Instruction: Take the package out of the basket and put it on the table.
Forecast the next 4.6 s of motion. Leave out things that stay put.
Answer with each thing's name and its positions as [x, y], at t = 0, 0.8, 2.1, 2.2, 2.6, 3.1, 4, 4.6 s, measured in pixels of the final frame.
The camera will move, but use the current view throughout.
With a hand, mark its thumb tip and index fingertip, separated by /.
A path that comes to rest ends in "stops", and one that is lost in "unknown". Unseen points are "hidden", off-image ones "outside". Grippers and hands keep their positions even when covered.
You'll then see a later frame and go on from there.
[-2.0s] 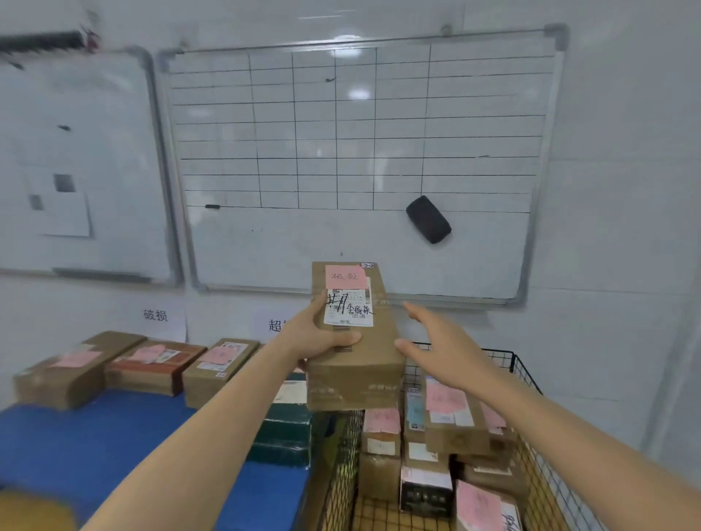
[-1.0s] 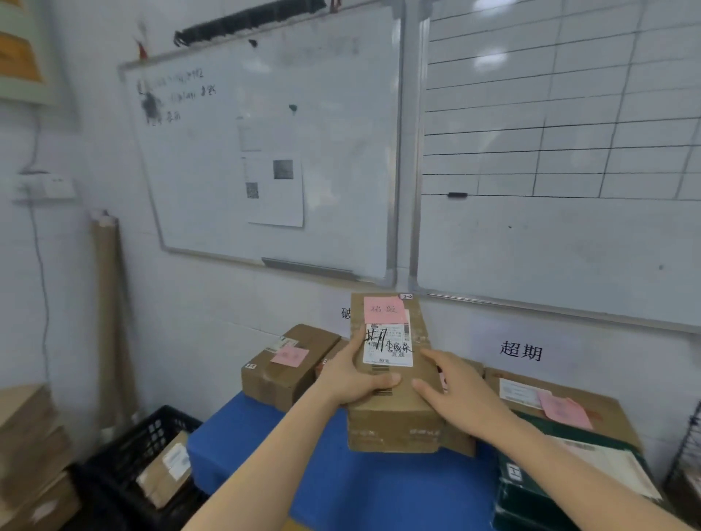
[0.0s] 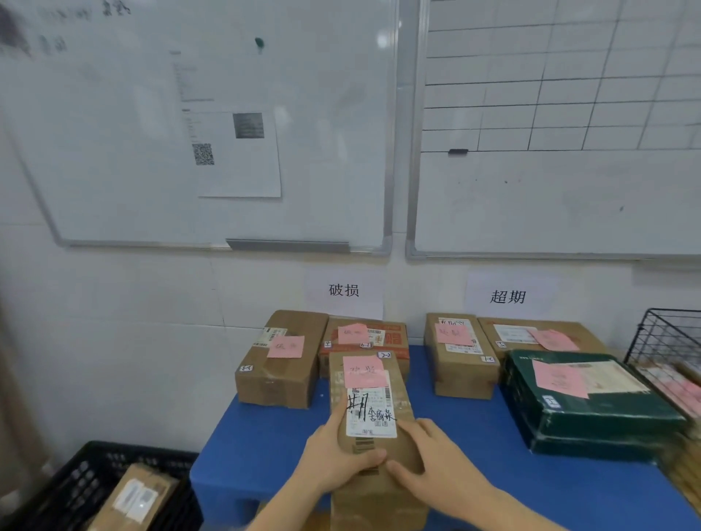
long brown box with handwritten label and pink note: [372, 432] [339, 421] [350, 388] stops
left hand: [386, 446]/[352, 387] [339, 426]/[325, 378] [572, 346]/[545, 298] [683, 357]/[639, 303] outside outside outside outside
right hand: [381, 455]/[385, 407] [332, 441]/[345, 394] [601, 357]/[594, 317] outside/[700, 322] outside outside outside outside

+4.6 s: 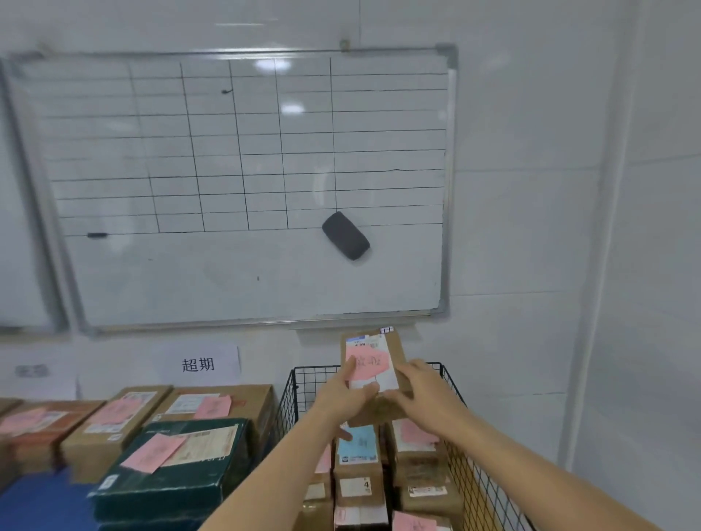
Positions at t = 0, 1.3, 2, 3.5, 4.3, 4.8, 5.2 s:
small flat brown box with pink note: [375, 372] [301, 363] [95, 378] outside outside outside outside
left hand: [375, 384]/[351, 353] [277, 371]/[261, 346] [45, 388]/[40, 367] outside outside outside [12, 393]/[41, 360]
right hand: [381, 385]/[383, 359] [296, 365]/[302, 338] [51, 387]/[81, 360] outside outside outside [8, 403]/[46, 370]

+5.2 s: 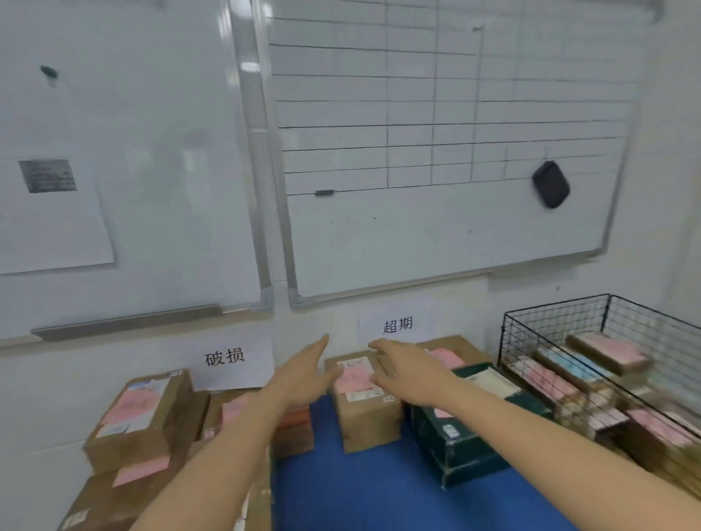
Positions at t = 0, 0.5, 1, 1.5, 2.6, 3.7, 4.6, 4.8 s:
narrow brown box with blue note: [576, 372] [576, 372] [576, 372] [576, 372] [583, 373] [638, 322] [639, 319] [637, 315]
left hand: [341, 365]/[325, 331] [603, 353]/[567, 324] [630, 333]/[595, 310] [607, 352]/[573, 331] [596, 374]/[563, 356] [649, 334]/[605, 311] [634, 328]/[595, 304] [630, 322]/[590, 301]
right hand: [370, 371]/[368, 337] [654, 366]/[631, 323] outside [665, 347]/[636, 320] [606, 380]/[589, 364] [672, 334]/[638, 312] [686, 331]/[653, 296] [678, 325]/[645, 291]

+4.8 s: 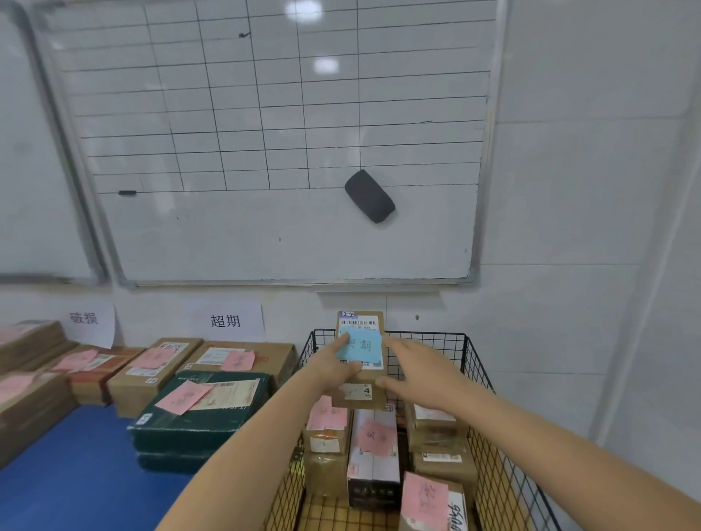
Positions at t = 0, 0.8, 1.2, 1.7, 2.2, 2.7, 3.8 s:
narrow brown box with blue note: [360, 356] [98, 354] [65, 392] [56, 426] [92, 439] [106, 439] [100, 445]
left hand: [358, 363]/[345, 331] [102, 360]/[115, 328] [60, 403]/[82, 373] [52, 432]/[78, 397] [87, 448]/[100, 413] [94, 447]/[108, 414] [131, 387]/[139, 348]
right hand: [372, 375]/[375, 330] [77, 371]/[120, 332] [41, 418]/[81, 382] [27, 446]/[73, 407] [81, 462]/[107, 428] [105, 464]/[123, 431] [103, 398]/[153, 354]

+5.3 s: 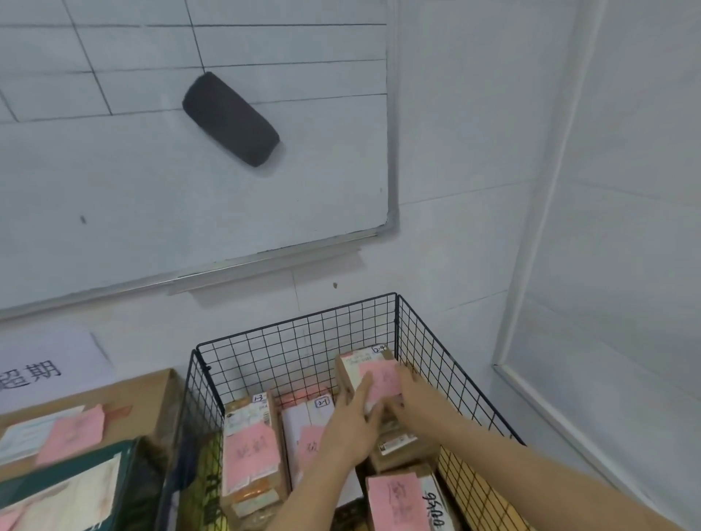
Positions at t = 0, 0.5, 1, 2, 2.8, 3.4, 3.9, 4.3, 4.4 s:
small taped brown box with pink note: [372, 383] [373, 387] [367, 386] [272, 378] outside outside outside outside outside
left hand: [383, 398]/[371, 368] [386, 399]/[359, 367] [363, 400]/[335, 361] [262, 385]/[233, 340] outside outside outside outside outside
right hand: [387, 394]/[392, 367] [384, 396]/[388, 367] [369, 407]/[380, 362] [291, 403]/[293, 320] outside outside outside outside outside

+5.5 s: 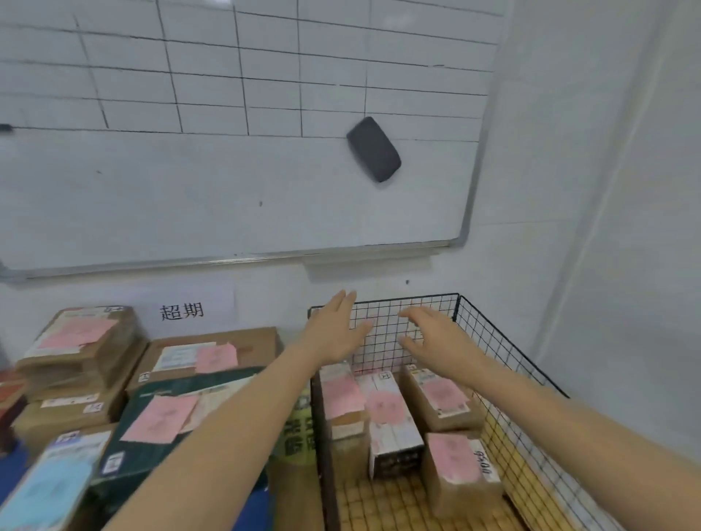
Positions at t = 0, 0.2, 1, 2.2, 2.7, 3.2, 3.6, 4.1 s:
slim box with orange tape and pink note: [343, 400] [343, 400] [339, 394] [371, 346] [376, 302] [333, 282] [251, 301] [184, 322]
left hand: [370, 318]/[352, 286] [392, 352]/[372, 316] [362, 414]/[333, 388] [387, 365]/[358, 337] [388, 319]/[363, 297] [342, 295]/[314, 284] [252, 317]/[227, 300] [170, 337]/[150, 314]
right hand: [395, 334]/[397, 309] [412, 359]/[408, 336] [366, 406]/[359, 385] [394, 368]/[390, 349] [405, 328]/[400, 296] [373, 309]/[369, 272] [271, 321]/[269, 282] [178, 345]/[187, 313]

